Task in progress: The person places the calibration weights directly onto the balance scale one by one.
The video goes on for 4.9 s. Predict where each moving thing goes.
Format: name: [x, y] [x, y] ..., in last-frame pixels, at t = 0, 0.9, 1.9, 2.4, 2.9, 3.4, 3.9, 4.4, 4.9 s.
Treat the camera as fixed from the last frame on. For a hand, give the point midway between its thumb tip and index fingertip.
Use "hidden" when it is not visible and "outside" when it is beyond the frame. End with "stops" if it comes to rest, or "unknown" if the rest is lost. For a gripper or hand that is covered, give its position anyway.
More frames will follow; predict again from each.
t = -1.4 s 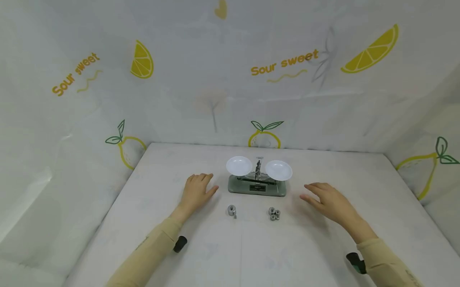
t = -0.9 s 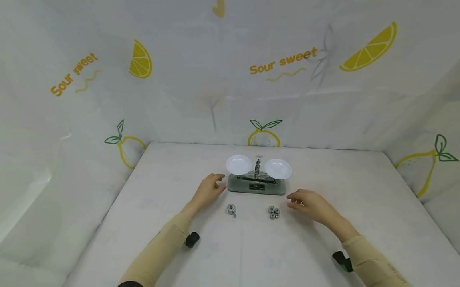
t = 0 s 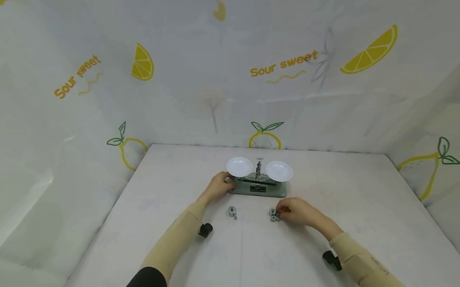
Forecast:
medium silver calibration weight: [278, 213] [278, 213] [285, 193] [285, 174] [277, 167] [273, 167] stops
right hand: [285, 215] [285, 216] [290, 196] [291, 178] [285, 170] [281, 169] [281, 168] [285, 172] [285, 187]

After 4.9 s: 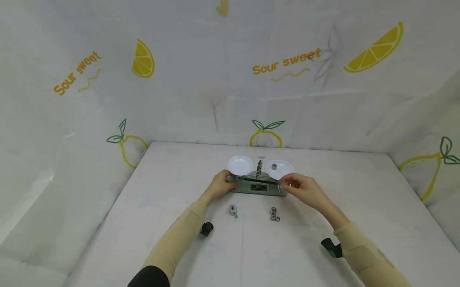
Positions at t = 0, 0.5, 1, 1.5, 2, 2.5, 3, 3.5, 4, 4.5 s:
medium silver calibration weight: [273, 210] [273, 210] [273, 210] [273, 211] [273, 211] [277, 204] [281, 196] [284, 179] [283, 168] [281, 165]
right hand: [286, 186] [283, 202] [283, 210] [279, 211] [280, 212] [283, 207] [287, 199] [289, 183] [289, 170] [287, 166]

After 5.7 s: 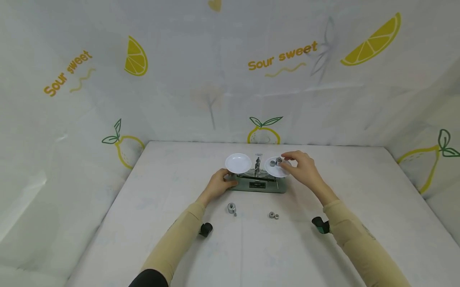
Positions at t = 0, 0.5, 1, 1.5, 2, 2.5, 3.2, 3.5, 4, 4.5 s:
medium silver calibration weight: [271, 214] [271, 214] [271, 214] [271, 214] [271, 214] [272, 214] [274, 206] [277, 195] [278, 175] [275, 167]
right hand: [288, 161] [290, 170] [285, 189] [279, 205] [278, 215] [278, 217] [281, 209] [282, 198] [283, 178] [281, 168]

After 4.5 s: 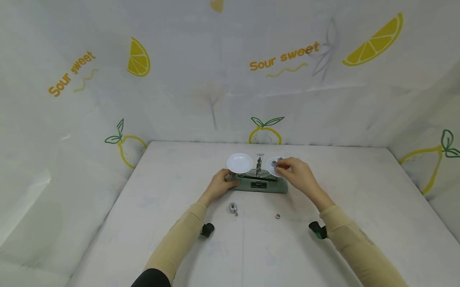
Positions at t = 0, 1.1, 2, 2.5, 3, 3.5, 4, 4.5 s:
right hand: [282, 168] [282, 169] [286, 177] [283, 198] [283, 214] [285, 218] [284, 217] [283, 210]

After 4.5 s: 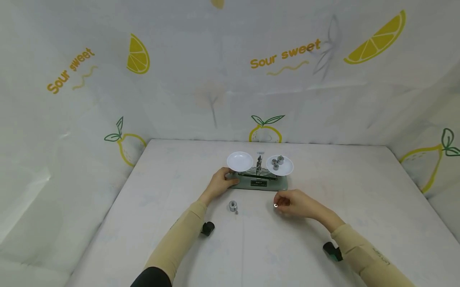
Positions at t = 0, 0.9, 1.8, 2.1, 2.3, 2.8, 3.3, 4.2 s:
small silver calibration weight: [276, 206] [280, 189] [285, 164] stops
right hand: [283, 208] [285, 193] [292, 167] [291, 167] [291, 166] [291, 167] [302, 159] [290, 178]

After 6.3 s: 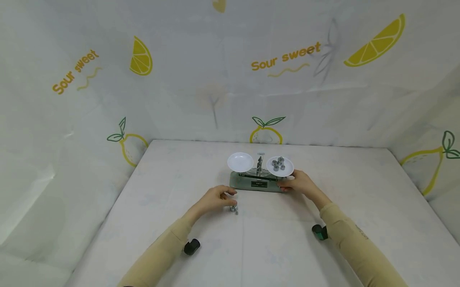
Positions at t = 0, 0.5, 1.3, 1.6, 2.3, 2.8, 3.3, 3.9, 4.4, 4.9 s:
large silver calibration weight: [233, 207] [233, 206] [233, 205] [234, 205] [230, 175] [236, 159] [240, 157] stops
left hand: [242, 199] [239, 208] [239, 207] [239, 206] [236, 176] [241, 161] [245, 157] [244, 156] [240, 170] [243, 198]

